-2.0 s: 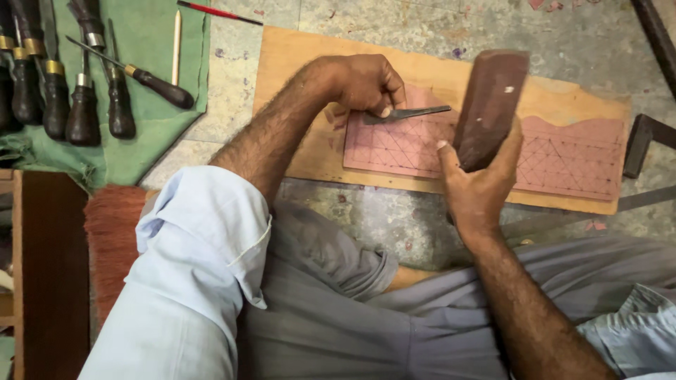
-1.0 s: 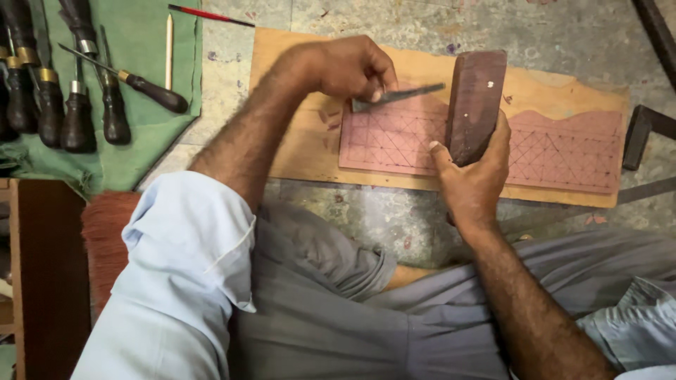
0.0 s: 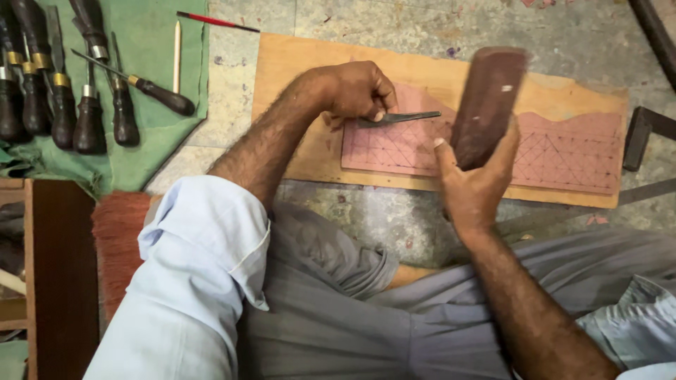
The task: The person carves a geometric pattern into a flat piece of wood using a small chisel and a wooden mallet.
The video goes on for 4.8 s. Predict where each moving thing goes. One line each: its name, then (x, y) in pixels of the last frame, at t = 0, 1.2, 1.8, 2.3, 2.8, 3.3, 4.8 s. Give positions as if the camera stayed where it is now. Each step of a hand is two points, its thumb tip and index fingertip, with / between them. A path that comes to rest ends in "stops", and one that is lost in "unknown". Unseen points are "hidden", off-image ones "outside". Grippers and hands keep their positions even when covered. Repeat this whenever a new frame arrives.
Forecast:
flat steel chisel without handle: (399, 118) (403, 116) (363, 39) (371, 106) (316, 69) (344, 83) (362, 82)
dark wooden mallet: (485, 119) (465, 124) (505, 91) (541, 43) (523, 47) (493, 55) (475, 60)
left hand: (378, 121)/(389, 120) (379, 119)/(388, 117) (346, 54)/(355, 45) (368, 90)/(361, 92) (323, 56)/(317, 52) (353, 81)/(346, 77) (370, 85)/(361, 72)
right hand: (439, 144)/(506, 110) (433, 151)/(495, 109) (462, 125)/(539, 78) (498, 94)/(576, 9) (489, 93)/(556, 10) (475, 105)/(550, 16) (466, 88)/(517, 29)

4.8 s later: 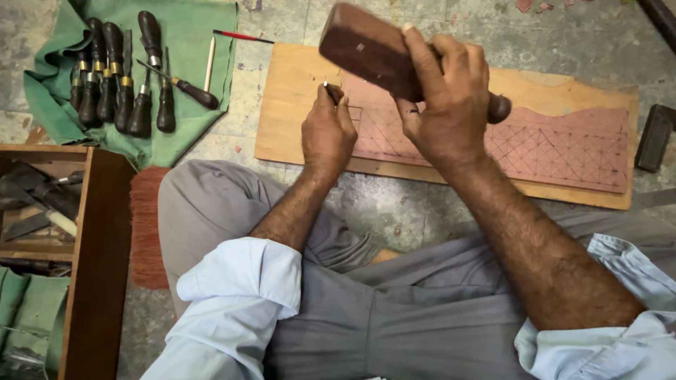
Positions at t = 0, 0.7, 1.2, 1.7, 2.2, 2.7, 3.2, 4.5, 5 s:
flat steel chisel without handle: (334, 95) (340, 96) (305, 77) (277, 107) stops
dark wooden mallet: (396, 65) (400, 74) (527, 77) (516, 124) (536, 130) stops
narrow chisel with dark handle and brass ferrule: (181, 84) (181, 84) (181, 84) (181, 84) (185, 107) (280, 64) (384, 135) (369, 126) (372, 123)
left hand: (345, 100)/(339, 92) (349, 99)/(339, 88) (309, 94)/(301, 86) (103, 264)/(173, 220) (82, 76)/(105, 61) (125, 52)/(142, 54) (339, 124)/(292, 107) (346, 126)/(297, 111) (346, 125)/(295, 110)
right hand: (402, 90)/(408, 37) (409, 96)/(401, 50) (491, 119)/(519, 93) (367, 112)/(376, 111) (202, 121)/(205, 105) (286, 78)/(279, 68) (394, 147)/(394, 134) (380, 135)/(374, 125) (386, 133)/(379, 122)

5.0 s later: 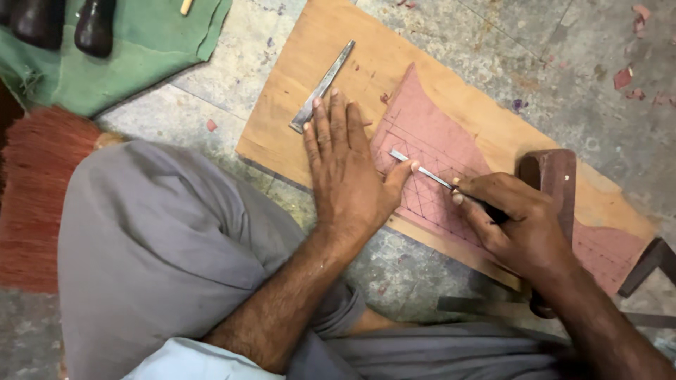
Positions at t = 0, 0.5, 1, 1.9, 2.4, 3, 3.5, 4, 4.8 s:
right hand: (464, 204)/(460, 185) (456, 202)/(454, 183) (456, 201)/(453, 183) (464, 204)/(462, 184) (459, 201)/(457, 183) (461, 202)/(459, 187) (455, 199)/(453, 182) (455, 201)/(453, 185) (452, 196)/(453, 181)

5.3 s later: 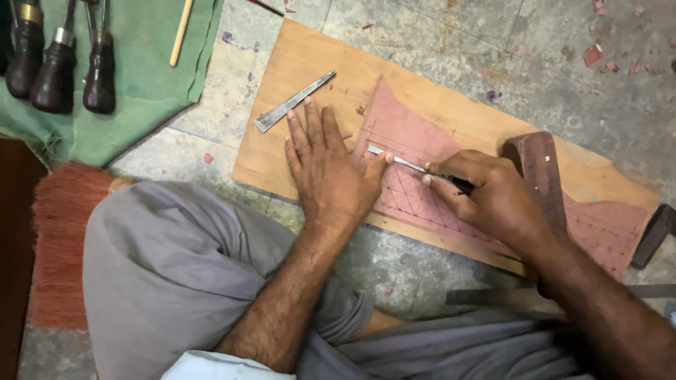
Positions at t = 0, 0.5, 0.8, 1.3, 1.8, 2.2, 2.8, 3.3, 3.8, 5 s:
narrow chisel with dark handle and brass ferrule: (433, 174) (436, 172) (442, 173) (439, 165) (442, 185) (423, 179) (459, 161) (450, 176) (437, 181) (470, 173)
left hand: (390, 157)/(322, 106) (390, 156)/(322, 107) (393, 157)/(321, 108) (389, 154)/(322, 106) (354, 135)/(340, 134) (408, 166)/(413, 186) (384, 200)/(368, 151) (390, 177)/(378, 176) (392, 164)/(357, 167) (371, 140)/(352, 150)
right hand: (433, 186)/(432, 172) (435, 185)/(432, 169) (440, 185)/(437, 169) (436, 178)/(434, 160) (445, 189)/(434, 171) (431, 192)/(416, 175) (461, 169)/(453, 152) (449, 188)/(439, 166) (444, 199)/(432, 176) (464, 182)/(460, 161)

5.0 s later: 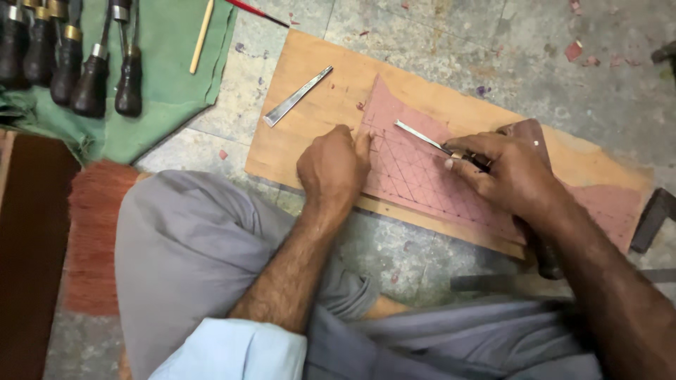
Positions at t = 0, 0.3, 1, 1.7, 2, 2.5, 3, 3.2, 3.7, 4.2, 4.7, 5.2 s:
flat steel chisel without handle: (299, 95) (299, 95) (299, 95) (299, 95) (299, 95) (299, 95) (299, 95) (299, 95) (299, 95) (299, 95) (299, 95) (282, 50)
narrow chisel with dark handle and brass ferrule: (455, 154) (484, 165) (487, 177) (288, 102) (190, 47) (125, 2) stops
wider chisel with dark handle and brass ferrule: (72, 34) (72, 34) (72, 34) (72, 34) (72, 34) (72, 34) (42, 0) outside (441, 154) (430, 161) (435, 147) (475, 126)
left hand: (366, 133)/(349, 144) (371, 131)/(368, 121) (387, 168)/(379, 145) (395, 113)/(367, 105) (289, 60)/(282, 79) (81, 33)/(61, 22) (53, 28)/(31, 20) (61, 14)/outside (424, 194)/(432, 177) (338, 115)/(319, 115) (317, 108)/(310, 108) (256, 69)/(250, 53)
right hand: (454, 167)/(449, 149) (480, 171)/(477, 152) (483, 178)/(489, 154) (301, 121)/(306, 98) (196, 52)/(206, 29) (169, 58)/(187, 34) (440, 184)/(448, 159) (424, 187)/(430, 165) (421, 152)/(409, 157) (421, 176)/(415, 151) (431, 157)/(426, 142) (474, 128)/(483, 115)

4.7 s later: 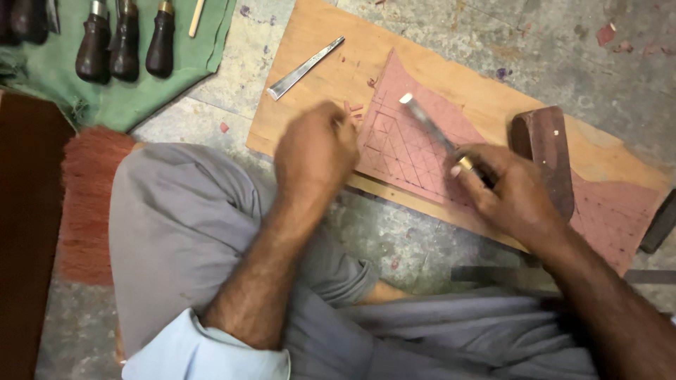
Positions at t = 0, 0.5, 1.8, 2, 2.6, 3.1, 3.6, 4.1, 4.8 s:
flat steel chisel without handle: (306, 68) (316, 58) (368, 119) (374, 118) (386, 119) (390, 116) (369, 88) (283, 33) (370, 87)
dark wooden mallet: (546, 169) (563, 173) (535, 105) (547, 80) (497, 104) (509, 104) (520, 94) (583, 88) (584, 95)
wider chisel with dark handle and brass ferrule: (465, 163) (505, 141) (502, 136) stops
left hand: (348, 118)/(341, 117) (289, 76)/(284, 60) (379, 121)/(372, 109) (383, 122)/(378, 110) (391, 125)/(381, 109) (391, 126)/(382, 101) (381, 100)/(380, 89) (307, 34)/(293, 13) (387, 70)/(370, 91)
right hand: (460, 173)/(456, 157) (506, 145)/(516, 133) (520, 141)/(598, 64) (529, 129)/(625, 59) (489, 122)/(520, 73) (492, 123)/(524, 77) (500, 130)/(553, 59) (544, 128)/(624, 62) (552, 137)/(605, 86)

